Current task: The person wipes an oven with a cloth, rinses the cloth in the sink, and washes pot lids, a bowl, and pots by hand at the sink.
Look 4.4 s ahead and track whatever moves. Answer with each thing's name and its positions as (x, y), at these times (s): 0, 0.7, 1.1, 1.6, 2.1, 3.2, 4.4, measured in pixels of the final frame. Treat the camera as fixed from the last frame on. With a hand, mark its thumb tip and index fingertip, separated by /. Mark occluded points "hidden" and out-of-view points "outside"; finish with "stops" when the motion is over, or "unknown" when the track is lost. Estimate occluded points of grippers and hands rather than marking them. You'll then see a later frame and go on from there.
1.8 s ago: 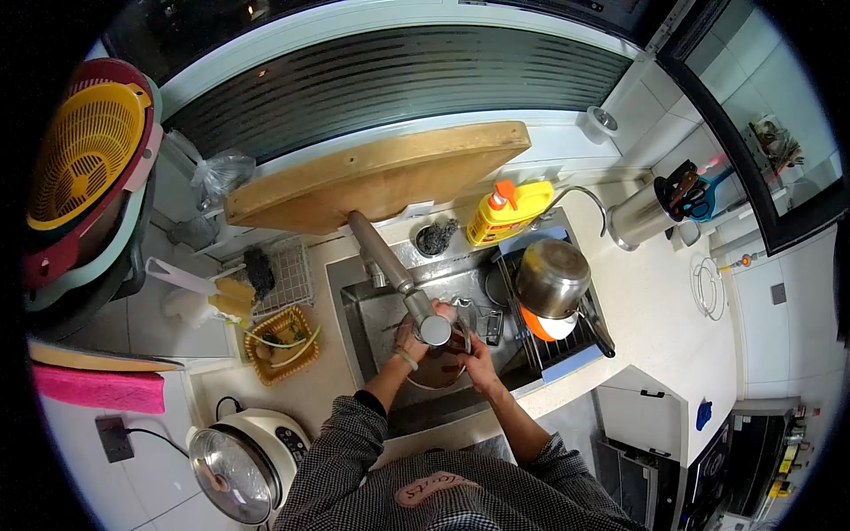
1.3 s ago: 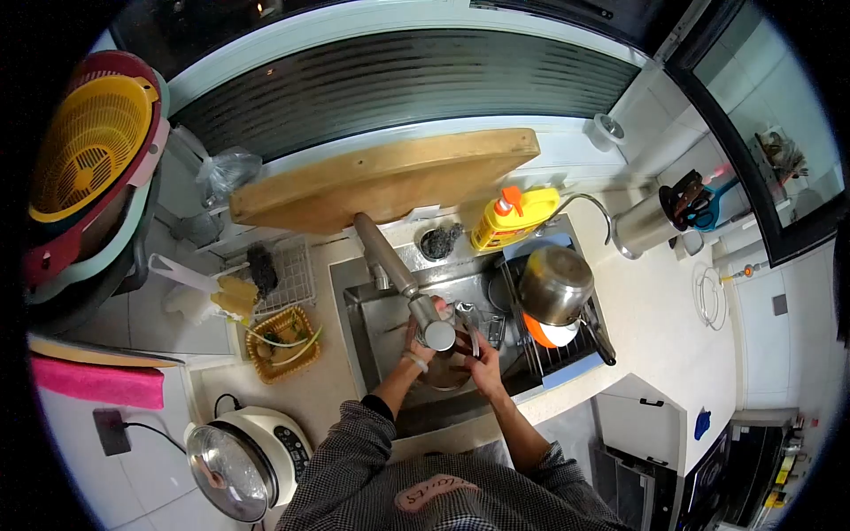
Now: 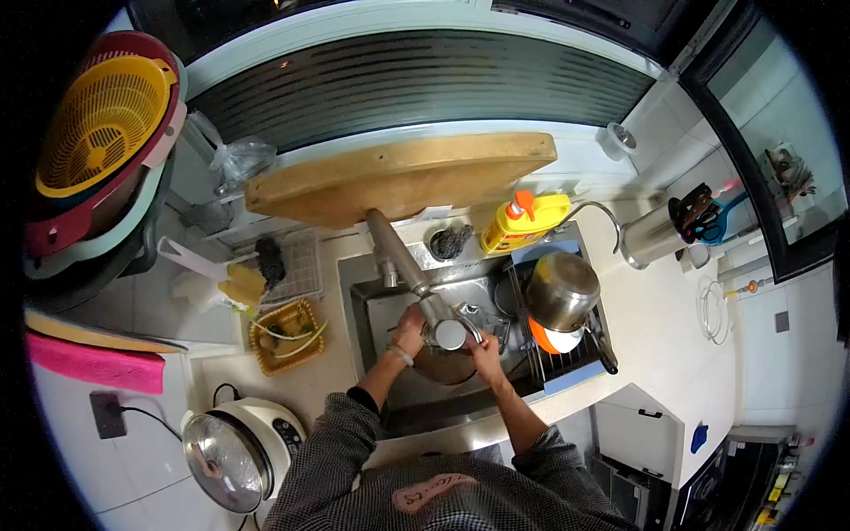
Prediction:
brown glass pot lid: (445, 350) (453, 336) (466, 332) (467, 329) (431, 333) (472, 334) (426, 328)
left hand: (431, 320)/(430, 304) (442, 336)/(433, 325) (455, 362)/(468, 342) (462, 362)/(460, 345) (402, 337)/(408, 329) (449, 359)/(452, 347) (405, 323)/(404, 308)
right hand: (467, 337)/(464, 333) (483, 337)/(477, 332) (494, 328)/(486, 322) (472, 316)/(476, 314) (442, 364)/(443, 343) (485, 360)/(490, 328) (443, 346)/(446, 338)

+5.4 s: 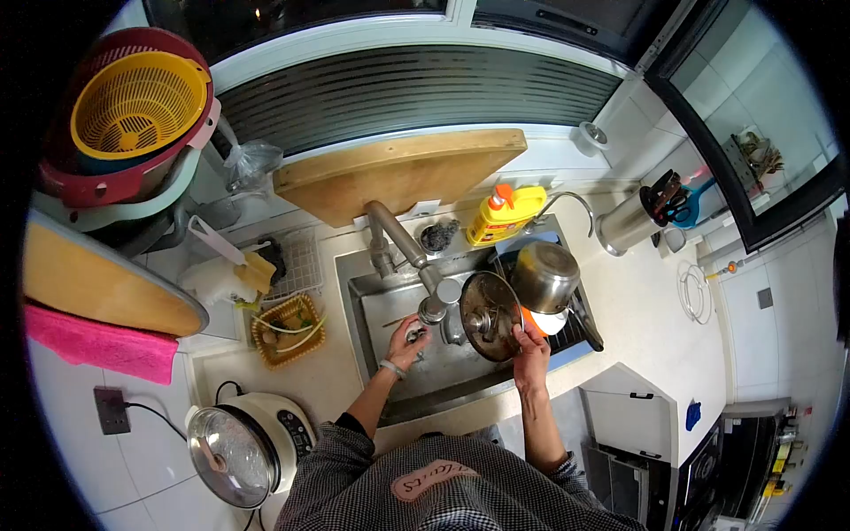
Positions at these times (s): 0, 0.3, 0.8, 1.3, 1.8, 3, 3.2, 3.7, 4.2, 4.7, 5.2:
brown glass pot lid: (490, 316) (492, 317) (494, 317) (487, 331) (466, 339) (443, 356) (456, 360) (451, 357) (427, 345) (464, 319) (678, 284)
steel saucepan with black handle: (545, 276) (545, 276) (545, 276) (545, 276) (545, 276) (545, 276) (542, 276) (524, 305) (595, 309) (712, 286) (702, 294)
left hand: (424, 332)/(419, 317) (424, 330)/(424, 320) (421, 325)/(424, 329) (404, 335)/(402, 333) (403, 328)/(398, 319) (442, 363)/(434, 365) (457, 367)/(448, 373) (449, 365)/(442, 370) (429, 355)/(433, 348) (483, 332)/(493, 318) (689, 285)/(689, 283)
right hand: (518, 329)/(517, 318) (522, 331)/(522, 320) (524, 332)/(523, 320) (505, 339)/(506, 333) (492, 350)/(490, 342) (572, 326)/(586, 313) (575, 328)/(581, 319) (583, 350)/(585, 338) (632, 366)/(618, 366) (711, 320)/(707, 321) (706, 319)/(701, 320)

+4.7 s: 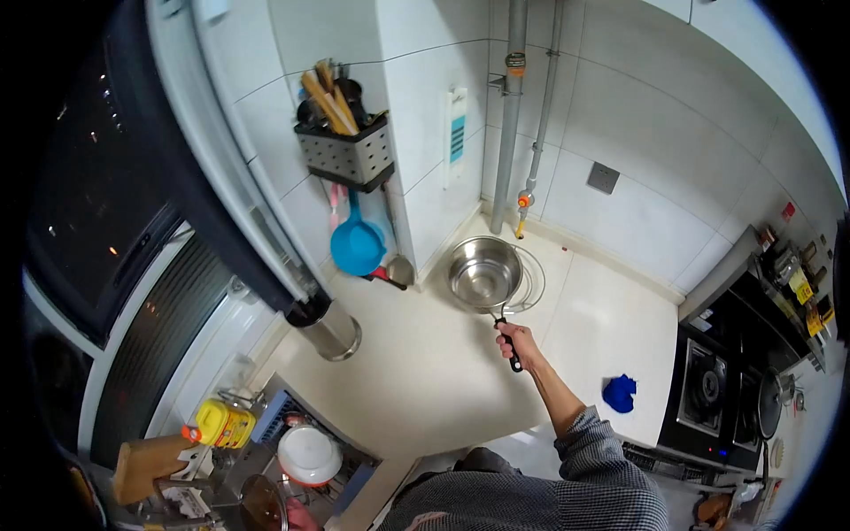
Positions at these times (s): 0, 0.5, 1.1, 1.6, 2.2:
brown glass pot lid: (263, 503) (374, 364) (512, 262) stops
steel saucepan with black handle: (483, 273) (505, 274) stops
dark blue cloth: (619, 393) (619, 393) (626, 392) (560, 378) (424, 415)
left hand: (277, 506)/(279, 492) (365, 371)/(380, 355) (517, 258)/(503, 250) (525, 314)/(526, 305) (437, 460)/(415, 426)
right hand: (499, 327)/(496, 332) (517, 310)/(511, 316) (608, 370)/(612, 365) (581, 363)/(572, 361) (438, 400)/(424, 411)

